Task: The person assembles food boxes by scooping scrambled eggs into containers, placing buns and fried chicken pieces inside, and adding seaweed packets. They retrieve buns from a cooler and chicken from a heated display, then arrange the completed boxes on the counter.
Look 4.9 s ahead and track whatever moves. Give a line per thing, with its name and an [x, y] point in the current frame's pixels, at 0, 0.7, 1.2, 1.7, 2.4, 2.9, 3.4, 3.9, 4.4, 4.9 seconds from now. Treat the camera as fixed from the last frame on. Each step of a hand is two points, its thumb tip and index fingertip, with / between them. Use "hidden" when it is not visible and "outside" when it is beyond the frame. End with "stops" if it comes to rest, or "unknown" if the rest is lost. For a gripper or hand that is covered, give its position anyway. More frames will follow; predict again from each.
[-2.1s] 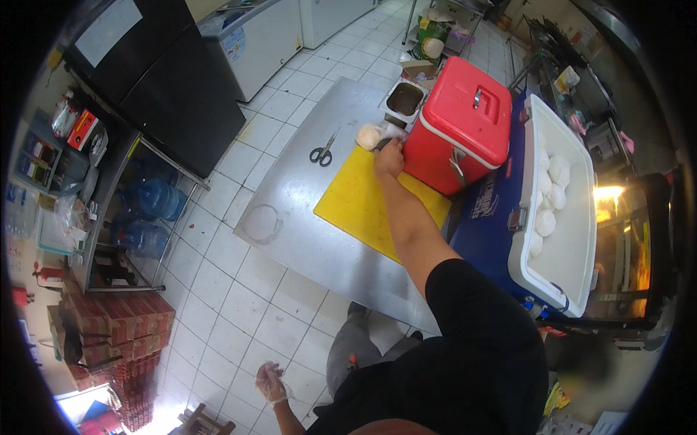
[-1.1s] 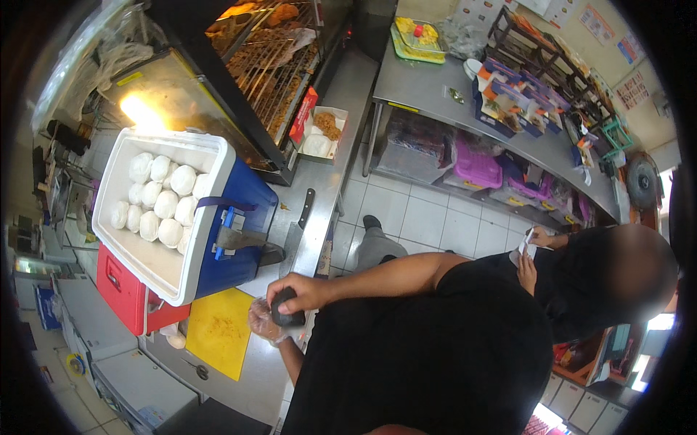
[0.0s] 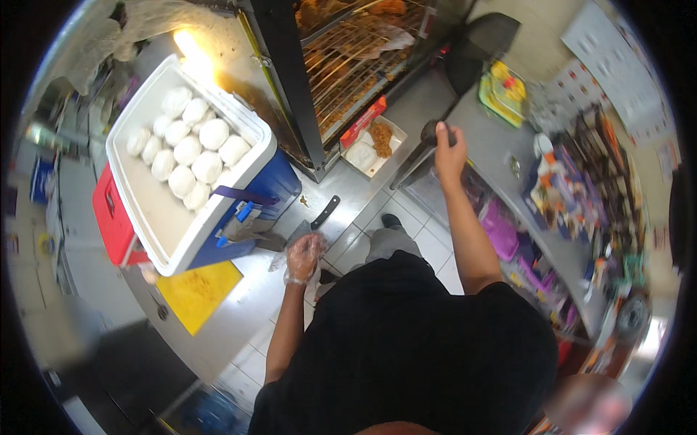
black seasoning shaker: [435, 134] [382, 132] [384, 120] [375, 139] [389, 113] [392, 114] [383, 148] [372, 127] [410, 111] [406, 109]
red-lidded box of chicken and rice: [372, 144] [365, 152] [358, 154] [368, 156] [360, 161] [370, 151] [369, 149] [356, 163] [364, 157] [369, 188]
left hand: [317, 238]/[319, 236] [345, 176]/[340, 181] [352, 192]/[335, 185] [361, 184]/[359, 190] [345, 193]/[340, 199] [355, 180]/[349, 187] [356, 178]/[354, 186] [337, 173]/[335, 182] [335, 179]/[331, 180] [341, 209]/[335, 202]
right hand: [436, 128]/[445, 129] [375, 133]/[383, 120] [376, 121]/[383, 112] [374, 147]/[379, 130] [379, 115]/[387, 108] [381, 125]/[386, 113] [378, 151]/[380, 134] [373, 128]/[381, 113] [399, 113]/[410, 107] [450, 13]/[464, 5]

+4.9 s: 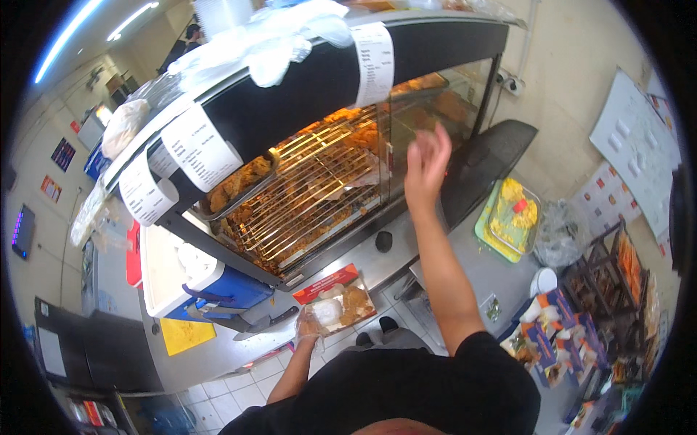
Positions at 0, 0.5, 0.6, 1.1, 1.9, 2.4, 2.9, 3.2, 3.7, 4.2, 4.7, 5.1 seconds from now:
red-lidded box of chicken and rice: [337, 304] [386, 303] [406, 292] [473, 268] [479, 265] stops
white order receipt: [374, 63] [484, 250] [470, 285] [452, 301] stops
small sauce packet: hidden hidden hidden hidden hidden hidden hidden hidden hidden hidden [625, 358] [516, 269]
left hand: [311, 314]/[310, 306] [351, 289]/[349, 286] [375, 275]/[372, 272] [444, 251]/[437, 256] [446, 311]/[450, 293] [446, 315]/[452, 291] [438, 315]/[443, 288] [431, 303]/[437, 283] [374, 349]/[368, 340] [358, 378]/[354, 375] [355, 374]/[358, 369] [324, 358]/[323, 359]
right hand: [403, 148]/[432, 130] [479, 267]/[482, 263] [469, 297]/[473, 291] [461, 310]/[464, 312] [462, 316]/[468, 314] [471, 303]/[473, 303] [456, 316]/[457, 316] [528, 348]/[530, 348] [605, 338]/[602, 336] [601, 337]/[598, 337] [626, 359]/[631, 358] [517, 282]/[522, 276]

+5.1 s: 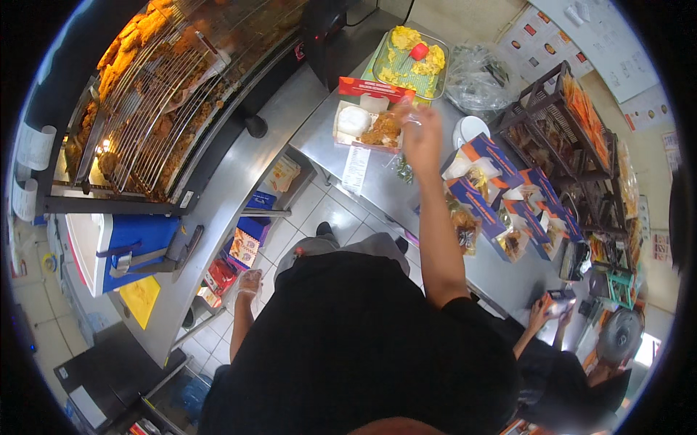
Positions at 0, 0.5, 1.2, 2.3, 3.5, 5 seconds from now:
left hand: [260, 271]/[262, 271] [278, 169]/[284, 165] [367, 182]/[370, 155] [207, 275]/[201, 260] [209, 347]/[206, 317] [143, 376]/[152, 380]
right hand: [411, 130]/[416, 122] [289, 209]/[289, 193] [475, 101]/[474, 94] [184, 246]/[180, 241] [232, 348]/[215, 347] [179, 318]/[182, 317]

